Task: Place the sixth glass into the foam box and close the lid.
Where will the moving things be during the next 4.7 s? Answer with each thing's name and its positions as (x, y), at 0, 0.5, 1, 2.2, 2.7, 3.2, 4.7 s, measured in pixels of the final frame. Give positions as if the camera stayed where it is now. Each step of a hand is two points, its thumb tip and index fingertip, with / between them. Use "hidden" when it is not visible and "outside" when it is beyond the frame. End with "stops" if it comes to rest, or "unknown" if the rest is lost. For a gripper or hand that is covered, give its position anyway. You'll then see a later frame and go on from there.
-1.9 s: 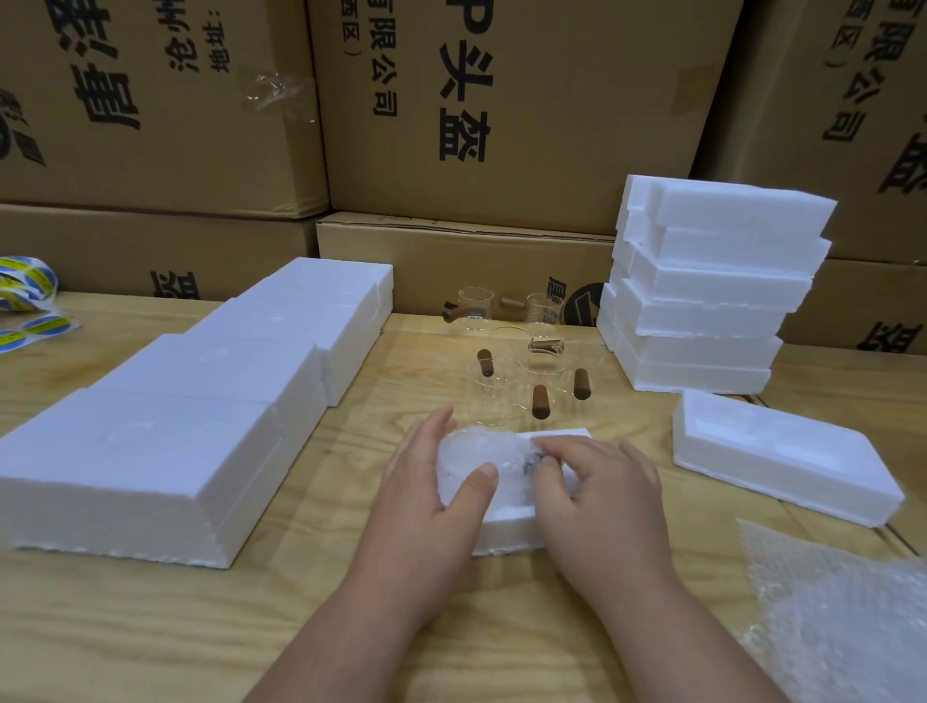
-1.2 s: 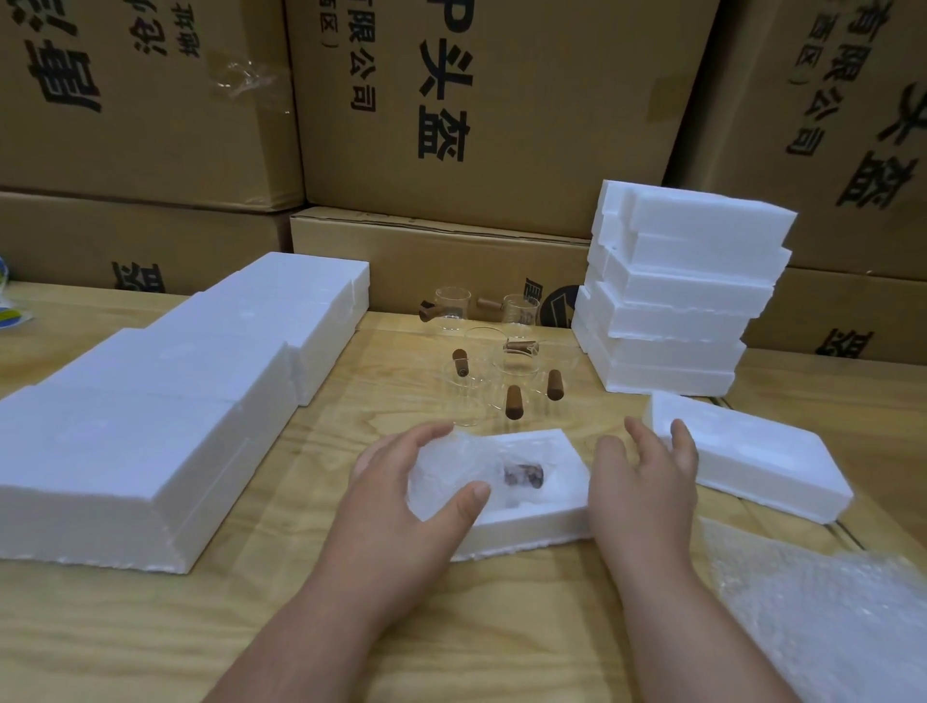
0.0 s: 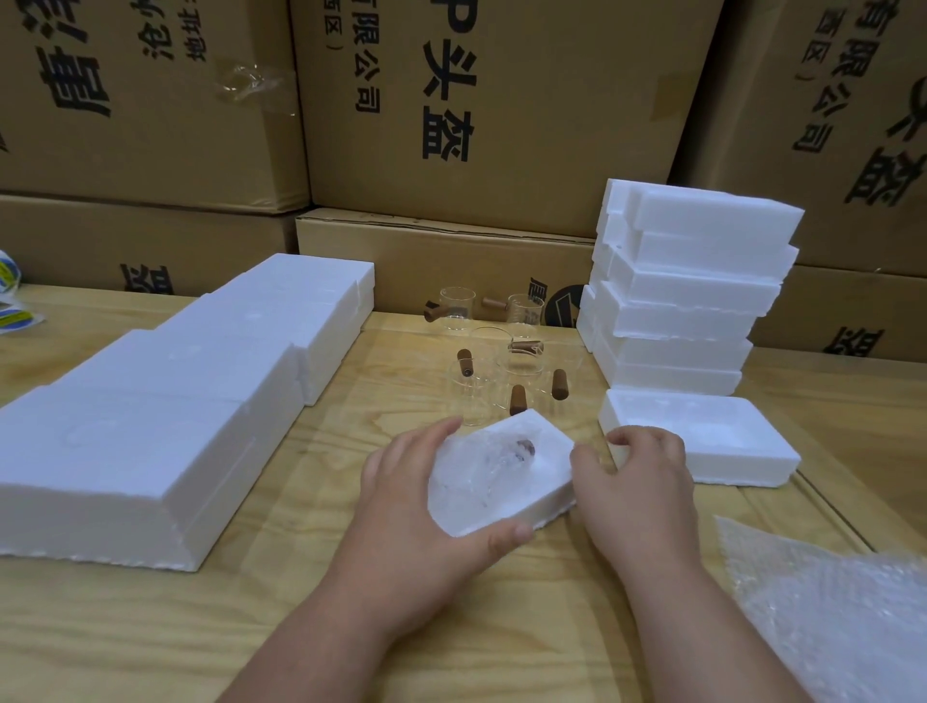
white foam box base: (495, 490) (512, 506) (518, 508) (525, 538) (531, 555) stops
white foam box lid: (701, 435) (707, 438) (697, 425) (549, 342) (538, 407) (531, 448) (525, 484)
bubble-wrapped glass: (478, 467) (488, 478) (489, 480) (492, 494) (507, 514) (507, 514) hidden
left hand: (536, 546)/(472, 413) (519, 532)/(482, 444) (527, 552)/(481, 444) (512, 544)/(475, 442) (433, 416)/(431, 384) (413, 441)/(432, 396) (431, 500)/(450, 415)
right hand: (585, 448)/(601, 444) (602, 440)/(624, 416) (620, 443)/(649, 412) (637, 339)/(618, 343) (617, 379)/(599, 403) (604, 416)/(594, 445) (559, 417)/(563, 393)

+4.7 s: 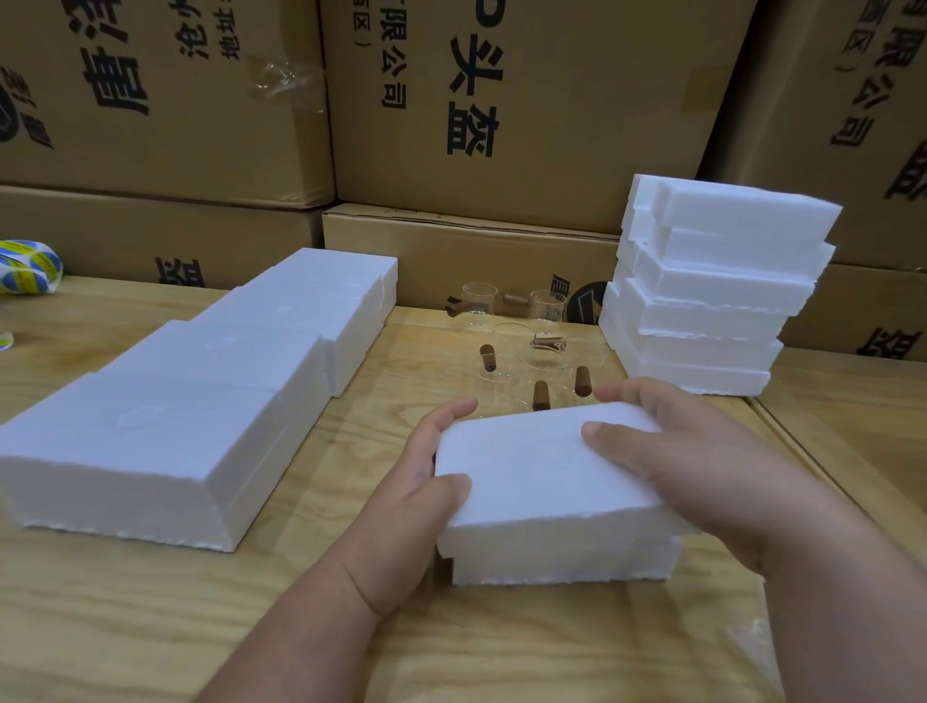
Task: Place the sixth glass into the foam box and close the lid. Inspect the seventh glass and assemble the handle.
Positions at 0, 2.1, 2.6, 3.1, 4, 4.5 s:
white foam box base: (565, 560) (550, 521) hidden hidden (329, 267) (329, 267)
white foam box lid: (558, 475) (550, 446) hidden hidden (326, 229) (326, 229)
left hand: (458, 490)/(477, 408) (510, 536)/(462, 406) unknown
right hand: (586, 412)/(590, 389) (611, 415)/(588, 430) unknown

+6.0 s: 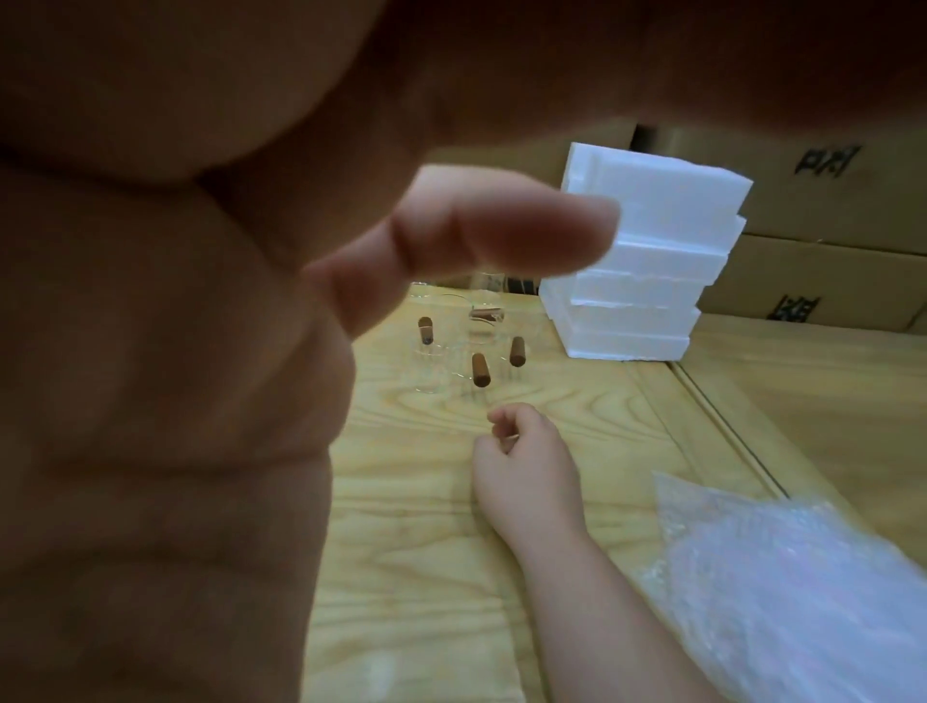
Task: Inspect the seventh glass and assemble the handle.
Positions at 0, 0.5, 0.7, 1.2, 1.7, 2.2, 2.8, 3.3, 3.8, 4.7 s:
glass cup with wooden handle: (478, 371) (478, 371) (478, 371) (478, 371) (485, 372) (463, 519) (398, 469) (443, 493) (425, 493) (433, 487)
right hand: (491, 444)/(488, 419) (472, 380)/(493, 353) (495, 382)/(491, 373) (507, 377)/(502, 388) (487, 388)/(483, 382) (542, 478)/(528, 478) (450, 486)/(455, 424) (505, 432)/(418, 467) (468, 471)/(410, 472) (417, 497)/(444, 457)

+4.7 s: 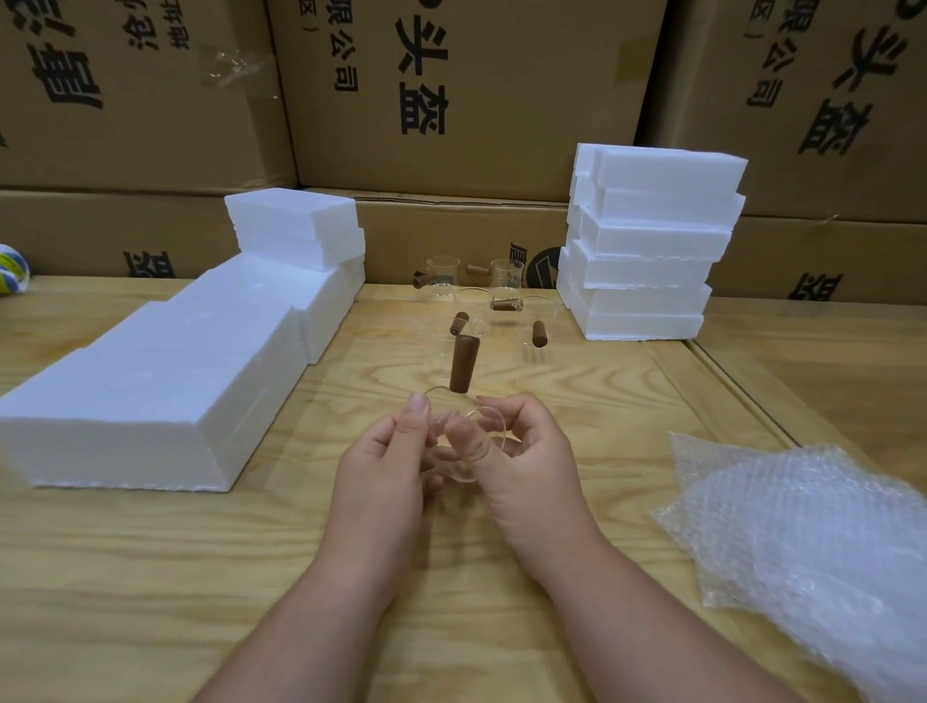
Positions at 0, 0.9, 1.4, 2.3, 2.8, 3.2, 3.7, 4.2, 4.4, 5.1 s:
glass cup with wooden handle: (463, 432) (429, 412) (472, 432) (423, 451) (414, 436) (442, 427) (449, 420) (452, 402) (454, 408) (459, 407)
left hand: (424, 389)/(464, 422) (384, 384)/(416, 417) (457, 411)/(472, 459) (453, 428)/(423, 386) (431, 409)/(392, 372) (415, 399)/(402, 370) (424, 398)/(415, 381) (435, 399)/(440, 401) (453, 414)/(458, 395) (435, 405)/(449, 378)
right hand: (450, 418)/(471, 405) (426, 451)/(449, 384) (507, 393)/(496, 416) (458, 414)/(463, 420) (440, 430)/(441, 422) (473, 418)/(463, 410) (428, 443)/(460, 392) (463, 413)/(484, 401) (437, 425)/(477, 393) (457, 416)/(474, 393)

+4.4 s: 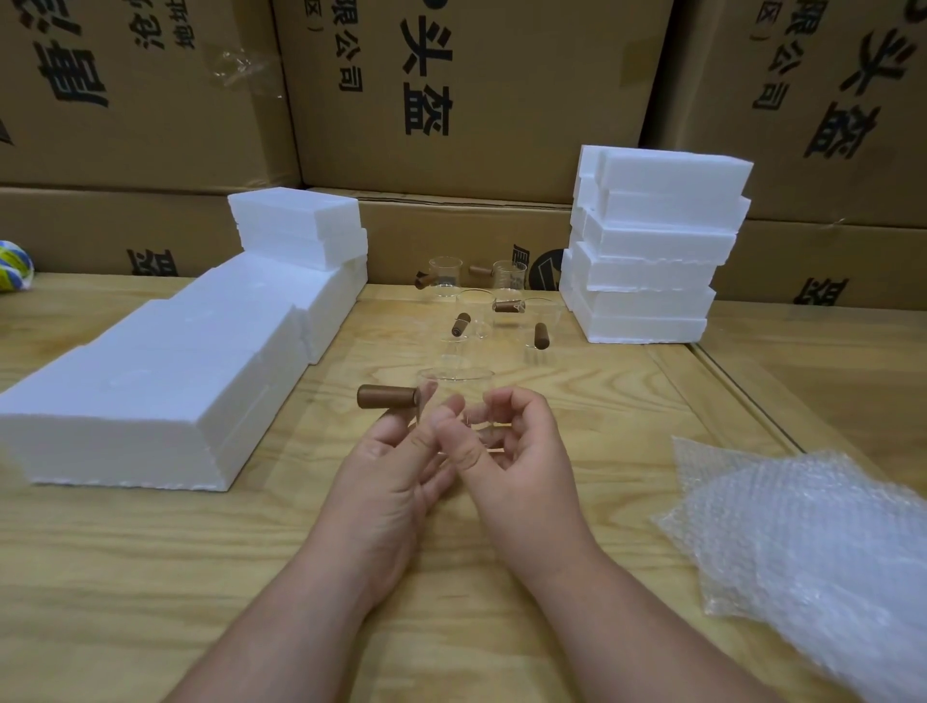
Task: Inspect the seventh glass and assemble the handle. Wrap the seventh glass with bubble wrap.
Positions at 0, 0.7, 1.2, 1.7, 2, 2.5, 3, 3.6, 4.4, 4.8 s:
glass cup with wooden handle: (455, 410) (460, 408) (477, 437) (469, 434) (451, 464) (433, 452) (489, 435) (453, 426) (459, 429) (465, 435)
bubble wrap sheet: (811, 551) (811, 551) (811, 551) (811, 551) (811, 551) (811, 551) (811, 551) (811, 551) (811, 551) (882, 566)
left hand: (453, 416)/(458, 397) (435, 406)/(450, 379) (463, 429)/(457, 411) (464, 430)/(461, 403) (463, 416)/(466, 415) (454, 405)/(441, 406) (478, 434)/(459, 405) (411, 415)/(420, 392) (774, 522)/(770, 502) (862, 586)/(842, 567)
right hand: (437, 427)/(477, 395) (458, 418)/(475, 395) (468, 410)/(494, 376) (500, 389)/(457, 405) (467, 417)/(444, 419) (453, 423)/(446, 422) (529, 388)/(497, 407) (488, 408)/(505, 404) (480, 445)/(482, 430) unknown

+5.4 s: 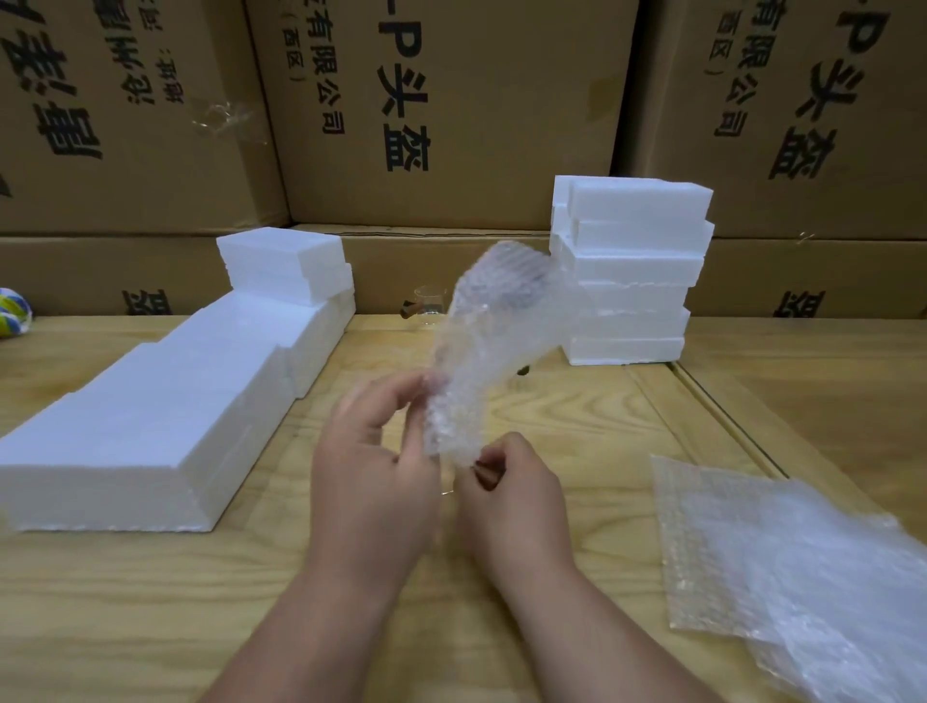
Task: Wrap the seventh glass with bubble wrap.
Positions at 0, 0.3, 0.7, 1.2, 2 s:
glass cup with wooden handle: (450, 475) (455, 455) (460, 451) (511, 408) (524, 396)
bubble wrap sheet: (495, 333) (363, 433) (358, 450) (412, 420) (373, 438)
left hand: (428, 400)/(451, 381) (327, 473)/(366, 457) (351, 479)/(389, 435) (367, 471)/(400, 462) (417, 493)/(404, 489)
right hand: (463, 460)/(476, 470) (488, 459)/(497, 434) (488, 458)/(485, 433) (533, 428)/(526, 436) (542, 425)/(536, 424)

